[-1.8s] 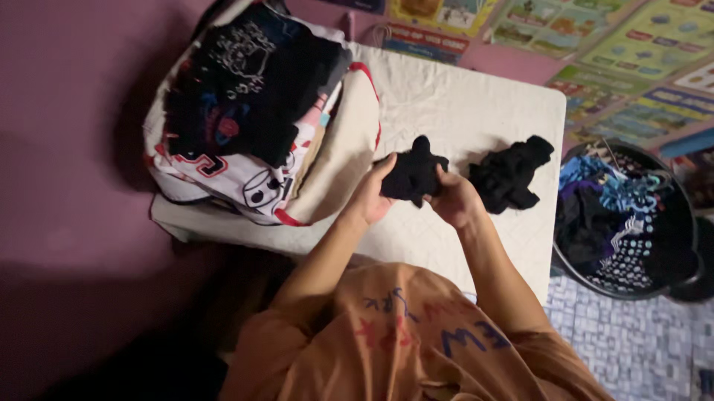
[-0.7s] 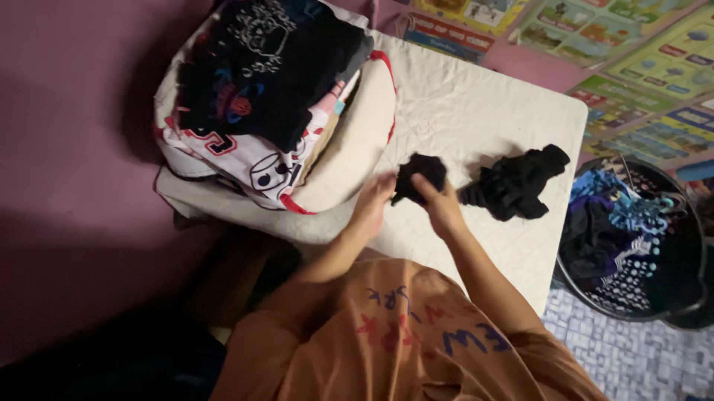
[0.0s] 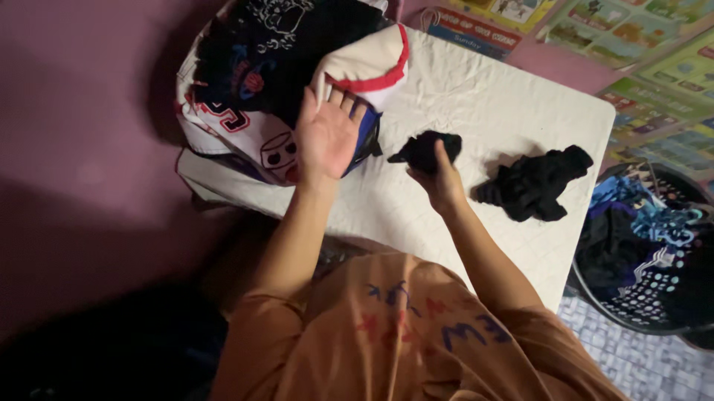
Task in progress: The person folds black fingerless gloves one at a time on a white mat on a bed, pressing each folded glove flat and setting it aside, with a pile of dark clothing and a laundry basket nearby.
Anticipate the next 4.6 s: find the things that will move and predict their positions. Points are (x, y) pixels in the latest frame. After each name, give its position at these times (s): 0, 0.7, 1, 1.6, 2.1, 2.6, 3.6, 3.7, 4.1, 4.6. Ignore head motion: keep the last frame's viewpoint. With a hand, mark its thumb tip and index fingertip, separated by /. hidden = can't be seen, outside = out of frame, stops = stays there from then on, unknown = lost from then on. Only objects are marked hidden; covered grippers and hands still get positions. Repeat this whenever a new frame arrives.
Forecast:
black gloves with white print: (281, 19) (281, 19) (281, 19) (281, 19) (301, 20) outside (436, 93) (447, 95) (439, 134) (437, 144)
cream garment with red trim: (366, 65) (357, 59) (371, 68) (373, 120) stops
left hand: (305, 86)/(330, 59) (298, 83)/(331, 62) (319, 95)/(349, 82) (394, 179)/(395, 174) outside outside (464, 132)/(459, 104) (468, 130)/(460, 105) (440, 131)/(435, 129) (423, 123)/(437, 125)
right hand: (444, 141)/(423, 142) (354, 134)/(358, 114) (350, 121)/(353, 106) (355, 165)/(358, 149) (431, 140)/(439, 136) (339, 61)/(330, 42) (488, 112)/(461, 96) (486, 120)/(471, 100) (447, 139)/(457, 126) (472, 139)/(456, 135)

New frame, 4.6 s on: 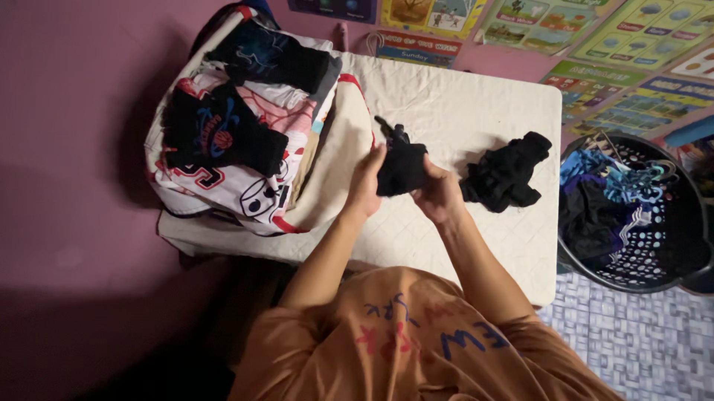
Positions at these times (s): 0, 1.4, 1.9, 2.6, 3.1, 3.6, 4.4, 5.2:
black gloves with white print: (400, 165) (396, 179) (338, 167) hidden hidden hidden hidden hidden
black fingerless glove with white motif: (500, 176) (500, 176) (500, 176) (500, 176) (500, 176) (500, 176) (500, 152) (467, 179)
cream garment with red trim: (335, 156) (337, 116) (322, 115) (347, 116) (370, 130) (363, 155) (352, 159) (352, 159)
left hand: (379, 150)/(393, 149) (300, 154)/(319, 144) (274, 146)/(301, 132) (287, 145)/(317, 138) (308, 157)/(340, 155) (345, 215)/(341, 200) (446, 197)/(447, 192) (462, 192)/(455, 184)
right hand: (428, 156)/(414, 155) (405, 162)/(388, 168) (320, 172)/(326, 156) (322, 202)/(314, 183) (333, 189)/(337, 168) (373, 172)/(362, 171) (509, 159)/(522, 153) (493, 170)/(486, 167)

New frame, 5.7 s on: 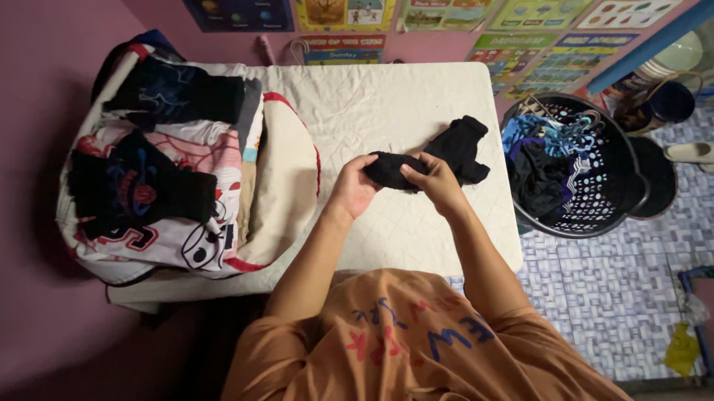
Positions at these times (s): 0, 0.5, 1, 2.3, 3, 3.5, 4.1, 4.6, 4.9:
black fingerless glove with white motif: (394, 170) (395, 166) (392, 161) (385, 157) (385, 162) (389, 158) (377, 158) (369, 154) (375, 158)
left hand: (372, 156)/(381, 154) (387, 154)/(383, 153) (390, 157)/(396, 151) (375, 159)/(378, 153) (387, 169)/(387, 168) (378, 167)/(395, 154) (388, 168)/(387, 154) (377, 161)/(375, 154) (372, 160)/(376, 149)
right hand: (403, 168)/(403, 165) (418, 150)/(401, 155) (413, 147)/(408, 146) (405, 165)/(406, 172) (399, 168)/(402, 168) (399, 164)/(406, 161) (406, 170)/(405, 165) (399, 169)/(404, 168) (425, 146)/(421, 153)

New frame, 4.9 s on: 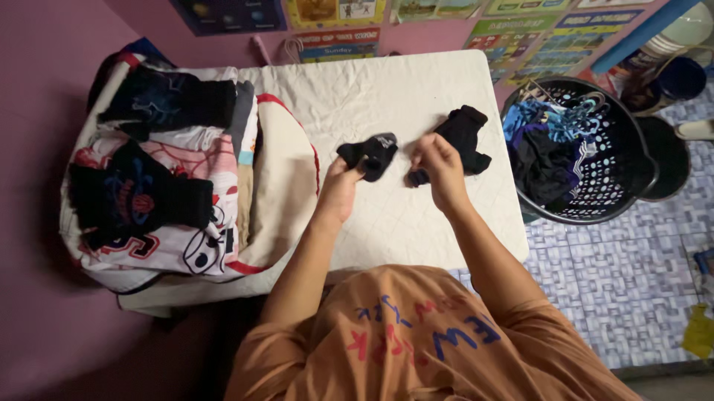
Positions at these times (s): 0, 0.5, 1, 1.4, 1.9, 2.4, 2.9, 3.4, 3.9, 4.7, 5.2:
black fingerless glove with white motif: (370, 155) (378, 164) (367, 160) (388, 152) (389, 151) (388, 163) (394, 172) (390, 158) (398, 177) (396, 169) (394, 167)
left hand: (367, 157)/(371, 146) (363, 152)/(380, 156) (335, 147)/(351, 146) (356, 161)/(346, 165) (386, 157)/(378, 158) (382, 163)/(379, 169) (393, 168)/(389, 175) (398, 166)/(386, 166) (391, 156)/(389, 158) stops
right hand: (419, 140)/(416, 147) (387, 163)/(395, 146) (405, 159)/(410, 155) (427, 141)/(432, 138) (403, 159)/(411, 152) (408, 160)/(397, 158) (409, 163)/(409, 157) (406, 166)/(409, 158) (408, 158)/(408, 149) (408, 157)/(400, 158) (404, 155)/(402, 150)

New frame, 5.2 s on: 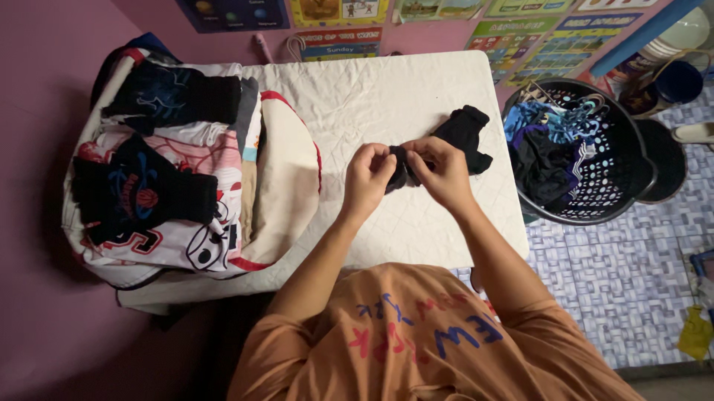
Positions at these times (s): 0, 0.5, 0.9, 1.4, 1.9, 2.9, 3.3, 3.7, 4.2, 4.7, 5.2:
black fingerless glove with white motif: (398, 167) (412, 159) (414, 173) (407, 169) (395, 153) (394, 171) (397, 158) (387, 160) (377, 190) (398, 161) (402, 172)
left hand: (394, 157)/(389, 156) (386, 156)/(380, 157) (414, 168)/(409, 161) (404, 164)/(400, 159) (399, 156)/(384, 160) (394, 161)/(392, 161) (404, 172)/(395, 157) (378, 174)/(379, 159) (383, 174)/(385, 169) (397, 155)/(392, 157) (395, 157)/(395, 158)
right hand: (409, 155)/(407, 150) (437, 137)/(431, 137) (453, 123)/(447, 128) (444, 126)/(442, 129) (410, 156)/(410, 159) (404, 169)/(406, 170) (408, 162)/(407, 162) (421, 159)/(419, 160) (408, 164)/(409, 157) (413, 148)/(408, 149) (414, 159)/(409, 149)

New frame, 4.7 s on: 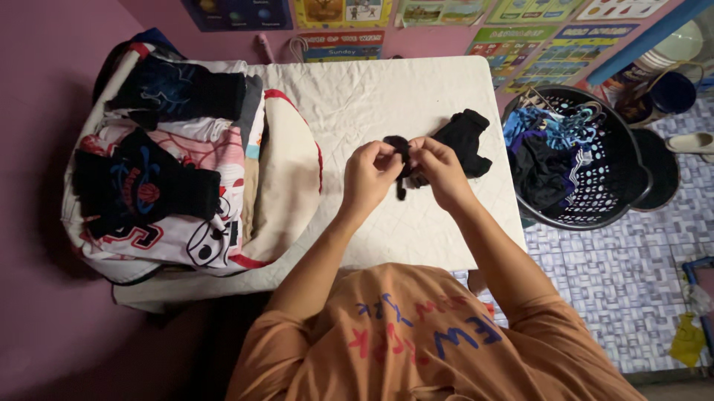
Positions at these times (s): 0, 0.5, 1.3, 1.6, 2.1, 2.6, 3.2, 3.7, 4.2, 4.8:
black fingerless glove with white motif: (399, 163) (403, 174) (400, 179) (413, 189) (406, 169) (396, 165) (391, 160) (386, 166) (402, 172) (395, 165)
left hand: (399, 157)/(393, 158) (396, 159)/(396, 160) (397, 161)/(392, 152) (410, 188)/(402, 178) (405, 174)/(389, 162) (397, 161)/(380, 154) (385, 152)/(393, 157) (385, 154)/(387, 162) (394, 164)/(384, 167) (393, 162)/(384, 162)
right hand: (414, 150)/(409, 151) (415, 160)/(411, 151) (413, 158)/(409, 156) (446, 141)/(435, 148) (424, 160)/(425, 149) (411, 156)/(411, 156) (411, 156)/(413, 154) (400, 165)/(403, 164) (408, 154)/(398, 151) (414, 163)/(412, 157)

